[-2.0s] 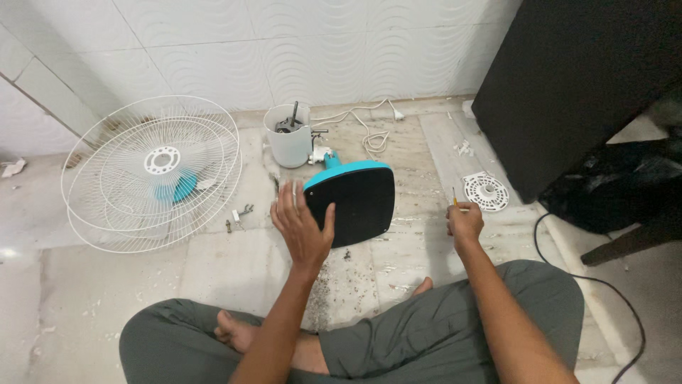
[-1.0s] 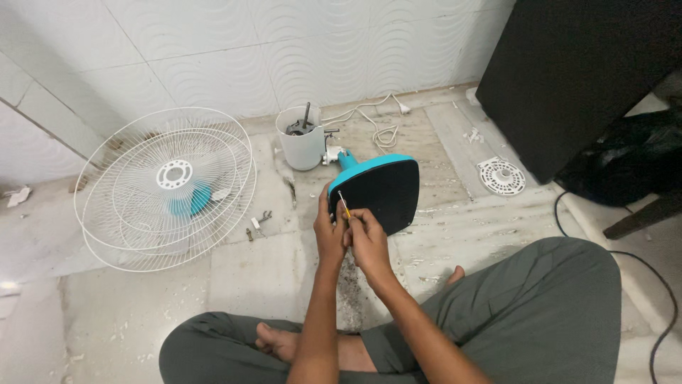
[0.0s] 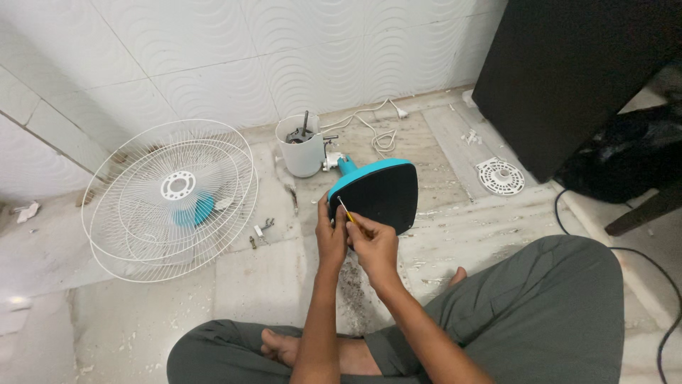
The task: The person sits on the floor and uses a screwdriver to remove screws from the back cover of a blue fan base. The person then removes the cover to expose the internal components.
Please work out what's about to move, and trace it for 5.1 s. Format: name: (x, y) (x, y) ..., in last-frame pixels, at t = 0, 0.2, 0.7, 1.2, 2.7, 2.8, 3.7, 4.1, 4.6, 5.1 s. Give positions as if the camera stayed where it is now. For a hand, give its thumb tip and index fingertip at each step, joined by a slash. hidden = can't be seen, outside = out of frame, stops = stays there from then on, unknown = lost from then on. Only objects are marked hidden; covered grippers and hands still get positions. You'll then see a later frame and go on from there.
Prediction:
right hand: (347, 222)/(346, 209) (348, 224)/(348, 212) (358, 219)/(346, 218) (354, 213)/(349, 215) (359, 217)/(349, 222) (357, 219)/(347, 222) (363, 218)/(348, 218) (358, 220)/(348, 220) (354, 223)/(352, 222) (362, 219)/(349, 219)

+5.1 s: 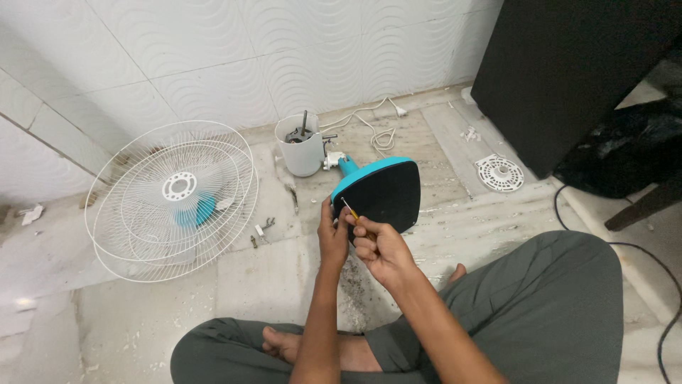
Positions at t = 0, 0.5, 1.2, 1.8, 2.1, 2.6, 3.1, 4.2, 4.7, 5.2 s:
yellow-handled screwdriver: (355, 217) (351, 214) (356, 216) (359, 220) (364, 224) (355, 215) (355, 217) (356, 217) (367, 228) (362, 221)
right hand: (362, 217)/(349, 218) (353, 230)/(355, 217) (360, 219)/(349, 219) (355, 224)/(357, 213) (368, 218)/(350, 216) (358, 221)/(352, 216) (359, 224)/(352, 218) (359, 227)/(356, 210) (367, 218)/(352, 220) (359, 225)/(361, 212)

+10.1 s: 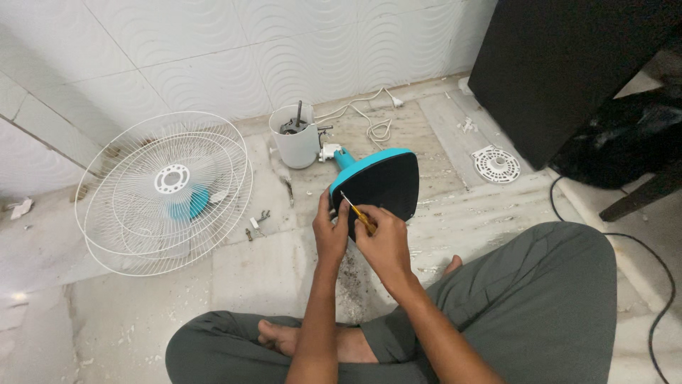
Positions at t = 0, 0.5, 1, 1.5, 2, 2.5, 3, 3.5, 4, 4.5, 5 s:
yellow-handled screwdriver: (359, 214) (360, 217) (352, 214) (358, 219) (359, 217) (361, 213) (363, 216) (372, 212) (389, 212) (476, 173) (486, 181)
left hand: (346, 200)/(334, 185) (342, 201)/(338, 192) (337, 199)/(336, 192) (338, 199)/(336, 191) (338, 199)/(335, 192) (338, 199)/(332, 196) (338, 199)/(330, 200) (351, 206)/(349, 197) (378, 220)/(376, 198) (339, 214)/(322, 208) (369, 238)/(351, 224)
right hand: (360, 221)/(359, 207) (357, 222)/(357, 208) (359, 216)/(356, 213) (354, 220)/(355, 208) (360, 224)/(360, 212) (359, 219)/(363, 209) (359, 218)/(363, 210) (361, 206)/(363, 195) (387, 219)/(383, 209) (468, 182)/(471, 176) (476, 189)/(482, 185)

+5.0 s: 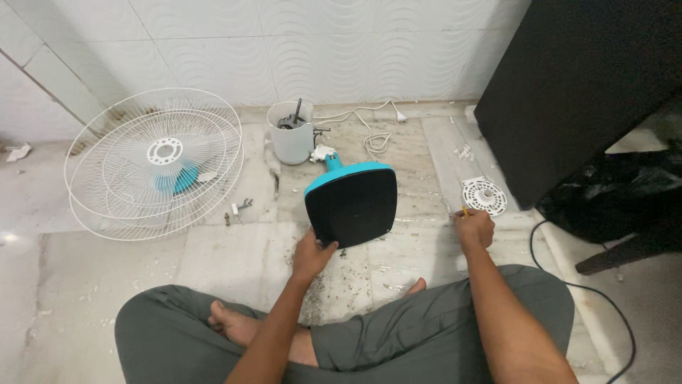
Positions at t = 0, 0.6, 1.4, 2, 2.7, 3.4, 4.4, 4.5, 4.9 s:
blue fan base with black cover: (352, 202) (364, 196) (373, 196) stops
yellow-handled screwdriver: (466, 211) (463, 207) (422, 211) (368, 214) (351, 221) (352, 231) (342, 213) (340, 211) (344, 227)
left hand: (336, 243)/(323, 226) (336, 235)/(324, 223) (330, 216)/(317, 191) (345, 211)/(331, 189) (343, 214)/(332, 185) (344, 216)/(332, 184) (340, 210)/(328, 181) stops
right hand: (455, 218)/(461, 214) (448, 213)/(455, 209) (411, 209)/(416, 215) (368, 221)/(373, 214) (357, 227)/(354, 223) (356, 225)/(344, 223) (342, 213)/(341, 210) (340, 221)/(343, 213) (343, 216)/(337, 216)

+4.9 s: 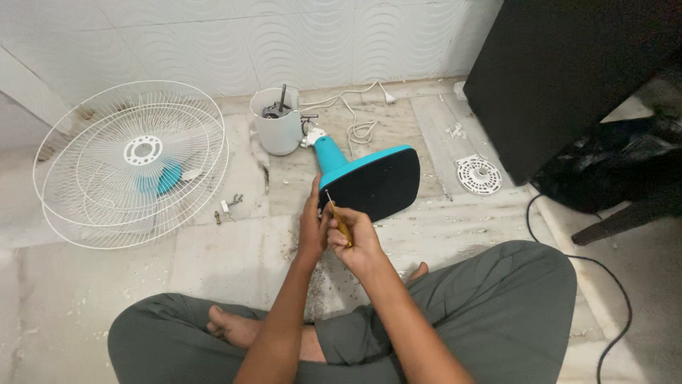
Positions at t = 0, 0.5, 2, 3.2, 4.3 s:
yellow-handled screwdriver: (339, 219) (333, 205) (339, 206) stops

